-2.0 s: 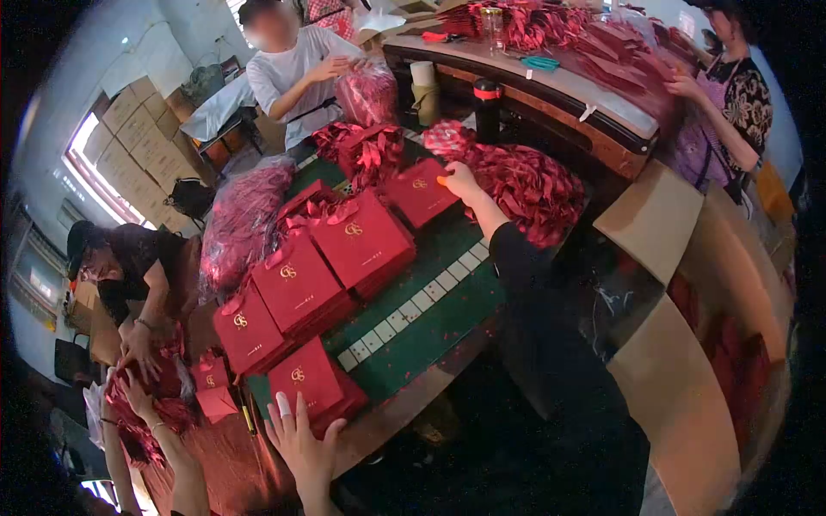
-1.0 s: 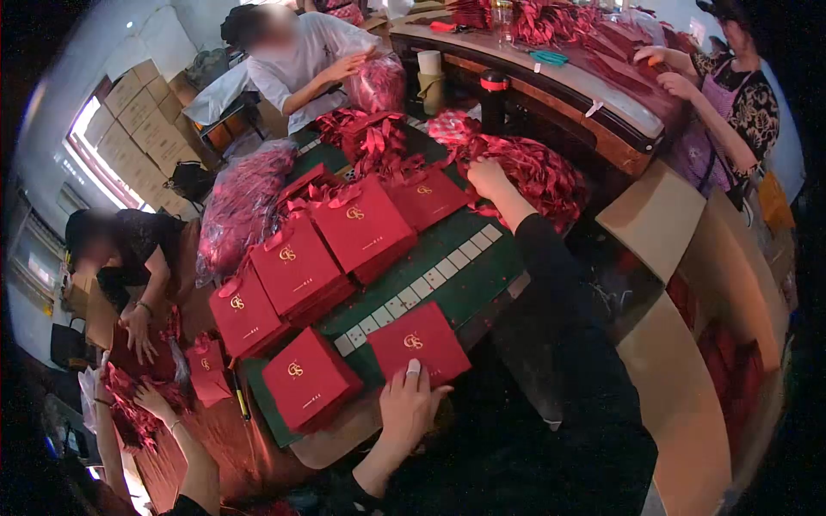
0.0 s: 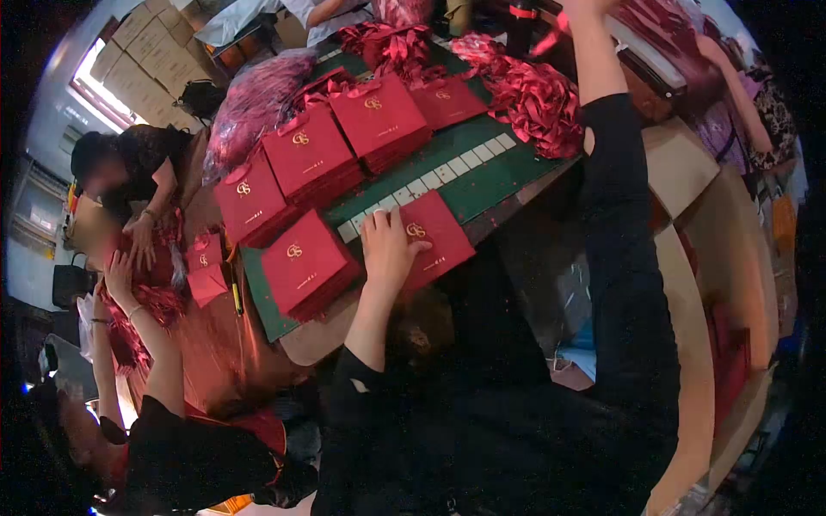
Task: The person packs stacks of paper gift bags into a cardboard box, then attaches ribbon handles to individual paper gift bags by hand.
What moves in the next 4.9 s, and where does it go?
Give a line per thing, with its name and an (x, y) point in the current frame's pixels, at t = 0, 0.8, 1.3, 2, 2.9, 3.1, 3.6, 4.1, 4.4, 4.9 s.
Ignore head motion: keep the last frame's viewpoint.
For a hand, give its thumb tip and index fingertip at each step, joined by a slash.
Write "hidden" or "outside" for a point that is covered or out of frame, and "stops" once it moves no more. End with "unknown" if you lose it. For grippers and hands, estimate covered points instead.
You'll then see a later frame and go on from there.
red paper gift bag: (423, 239) (426, 244) (422, 250) (434, 257) (409, 279) (410, 280) (403, 275) (395, 272) (382, 284) (389, 316)
red satin ribbon: (549, 39) (609, 291) (622, 252) (624, 279) hidden hidden hidden hidden hidden hidden
left hand: (424, 244)/(396, 209) (427, 244)/(396, 209) (420, 247)/(390, 221) (427, 246)/(404, 223) (374, 287)/(371, 276) (375, 283)/(371, 267) (377, 288)/(370, 264) (377, 291)/(372, 273) (365, 306)/(369, 297) (376, 332)/(376, 319)
right hand: outside (638, 269)/(644, 258) (660, 219)/(663, 211) (663, 238)/(668, 231) (402, 281)/(400, 271) (400, 282)/(400, 272) (397, 281)/(400, 277) (395, 289)/(391, 282) (388, 308)/(382, 304) (383, 299)/(374, 279)

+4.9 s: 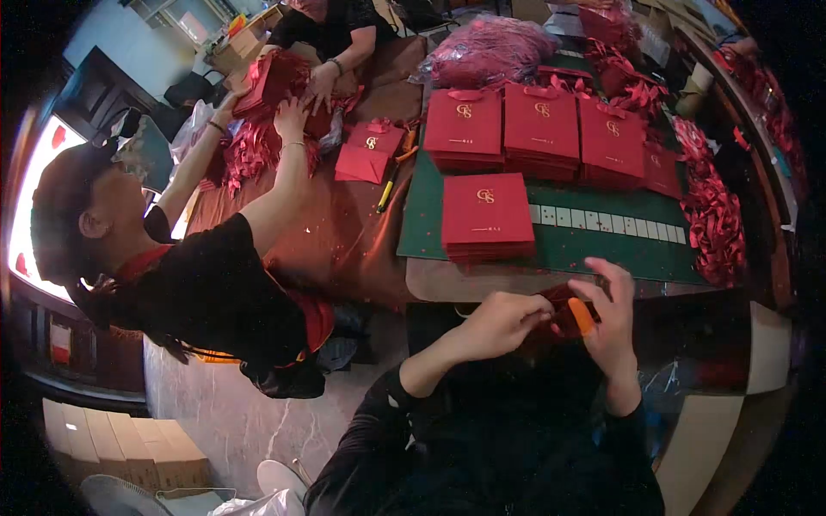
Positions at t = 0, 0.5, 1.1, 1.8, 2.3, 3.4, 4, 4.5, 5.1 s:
red paper gift bag: (563, 313) (553, 314) (542, 304) (539, 311) (551, 265) (558, 252) (562, 250) (569, 284) (560, 307)
red satin ribbon: hidden (544, 289) (527, 260) (542, 297) (594, 247) (581, 251) (574, 259) (574, 296) (544, 320)
left hand: (536, 318)/(545, 307) (506, 261)/(514, 264) (480, 272)/(484, 251) (498, 301)/(498, 301) (493, 250)/(509, 247) (512, 284)/(521, 271) (520, 294)/(525, 281) (503, 292)/(508, 291) (477, 261)/(482, 263)
right hand: (574, 297)/(582, 277) (575, 291)/(578, 283) (573, 275)/(576, 271) (539, 342)/(548, 337) (580, 309)/(568, 301) (540, 294)/(547, 284) (536, 301)/(538, 287) (591, 293)/(587, 270) (592, 308)/(580, 288)

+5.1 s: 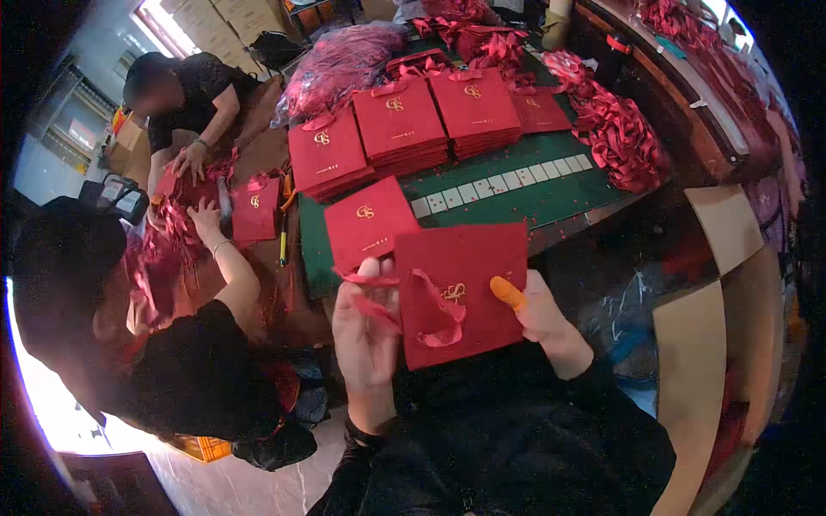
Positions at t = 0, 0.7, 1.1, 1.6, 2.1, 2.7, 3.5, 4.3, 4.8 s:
red paper gift bag: (462, 293) (497, 258) (487, 325) (477, 333) (429, 354) (430, 348) (449, 310) (437, 300) (451, 293)
red satin ribbon: (447, 313) (507, 216) (484, 244) (458, 273) (407, 292) (394, 284) (376, 278) (374, 281) (408, 275)
red satin ribbon: hidden hidden hidden (611, 101) (599, 28) (629, 223) hidden hidden hidden
left hand: (354, 287)/(361, 286) (473, 258)/(443, 220) (458, 299)/(451, 287) (441, 307)/(438, 284) (402, 323)/(402, 311) (389, 326)/(388, 317) (402, 311)/(398, 282) (404, 316)/(395, 286) (427, 317)/(433, 284)
right hand: (496, 280)/(477, 265) (549, 331)/(526, 304) (608, 156)/(608, 156) (621, 69)/(627, 75) (646, 10)/outside (680, 252)/(666, 211) (439, 306)/(437, 293) (428, 301)/(429, 291) (443, 295)/(451, 291)

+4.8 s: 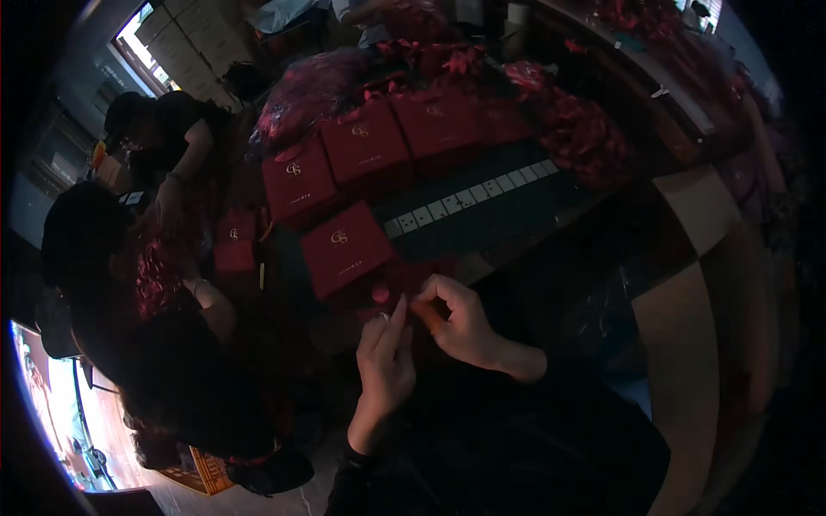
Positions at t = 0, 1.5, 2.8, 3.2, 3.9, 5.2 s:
red paper gift bag: (423, 307) (455, 342) (431, 358) (443, 363) (432, 295) (455, 269)
red satin ribbon: (381, 293) (432, 297) hidden hidden hidden (405, 234)
red satin ribbon: hidden hidden (425, 337) (393, 353) (386, 230) (461, 256)
left hand: (403, 332)/(405, 299) (428, 336)/(431, 324) (387, 335)/(391, 330) (375, 338)/(377, 337) (376, 244)/(382, 241) (427, 291)/(413, 270)
right hand: (416, 309)/(423, 304) (460, 333)/(461, 319) (424, 319)/(423, 318) (451, 324)/(448, 318) (443, 272)/(445, 265) (453, 227)/(457, 232)

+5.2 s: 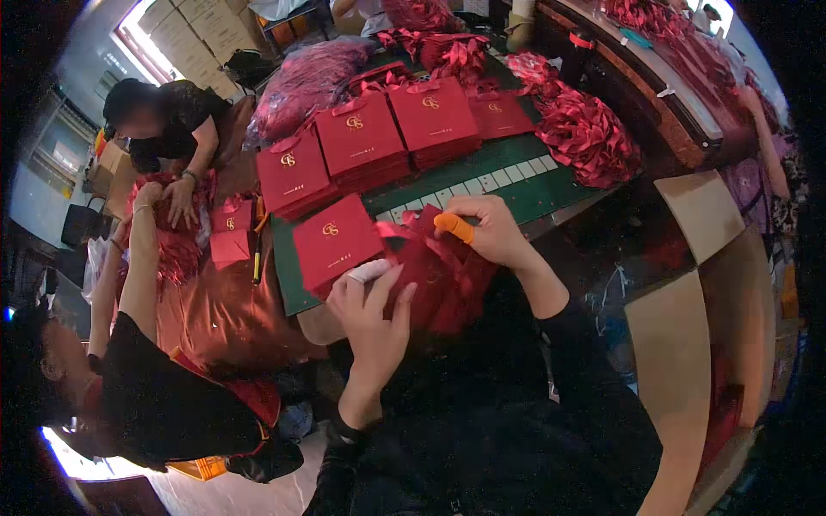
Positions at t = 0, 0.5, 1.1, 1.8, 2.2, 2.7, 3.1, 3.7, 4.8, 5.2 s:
red paper gift bag: (439, 268) (443, 255) (416, 237) (392, 242) (388, 242) (384, 241) (379, 245) (393, 265) (415, 242) (429, 272)
red satin ribbon: (390, 231) (384, 227) (357, 217) (334, 241) (336, 244) (334, 248) (338, 247) (360, 272) (370, 264) (351, 257)
red satin ribbon: (445, 255) (422, 236) (433, 241) (418, 232) (408, 245) (408, 246) (414, 247) (425, 261) (434, 264) (436, 268)
left hand: (410, 289)/(397, 268) (394, 276)/(392, 269) (364, 260)/(366, 255) (369, 296)/(357, 277) (366, 297)/(355, 277) (369, 298)/(358, 278) (367, 299)/(362, 281) (381, 309)/(382, 293) (390, 305)/(392, 290) (395, 316)/(395, 310)
right hand: (438, 226)/(443, 230) (436, 248)/(441, 228) (455, 316)/(442, 324) (399, 288)/(398, 278) (384, 304)/(378, 287) (384, 297)/(380, 285) (390, 293)/(386, 282) (395, 307)/(395, 299) (409, 302)/(411, 297) (459, 312)/(443, 276)

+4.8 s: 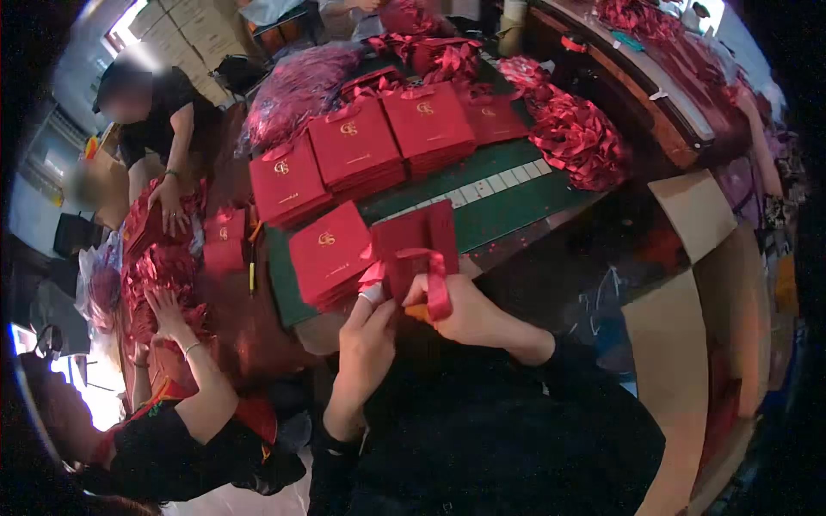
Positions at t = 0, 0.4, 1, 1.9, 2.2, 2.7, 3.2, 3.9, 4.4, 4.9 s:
red paper gift bag: (416, 252) (431, 281) (483, 267) (536, 236) (551, 227) (493, 103) (489, 112) (492, 114) (492, 114) hidden
red satin ribbon: (372, 275) (352, 268) hidden hidden hidden hidden hidden hidden hidden hidden
red satin ribbon: (436, 273) (438, 277) (481, 263) (511, 258) (496, 216) hidden hidden hidden hidden hidden
red paper gift bag: (332, 250) (332, 250) (332, 250) (332, 250) (332, 250) (332, 250) (332, 250) (337, 252) (346, 251) (447, 259)
red satin ribbon: hidden hidden hidden hidden hidden hidden hidden hidden (579, 36) (446, 131)
left hand: (392, 315)/(394, 301) (398, 326)/(397, 320) (452, 318)/(454, 307) (413, 282)/(417, 279) (445, 266)/(439, 247) (444, 270)/(444, 260) (445, 270)/(447, 262) (363, 293)/(350, 252) (358, 296)/(351, 255) (478, 285)/(464, 256)
right hand: (413, 313)/(414, 307) (462, 320)/(446, 286) (505, 299)/(496, 283) (572, 239)/(569, 223) (570, 200)/(565, 204) (513, 94)/(516, 90) (511, 104)/(514, 99) (558, 115)/(572, 107) (605, 37)/(607, 38) (459, 130)/(444, 125)

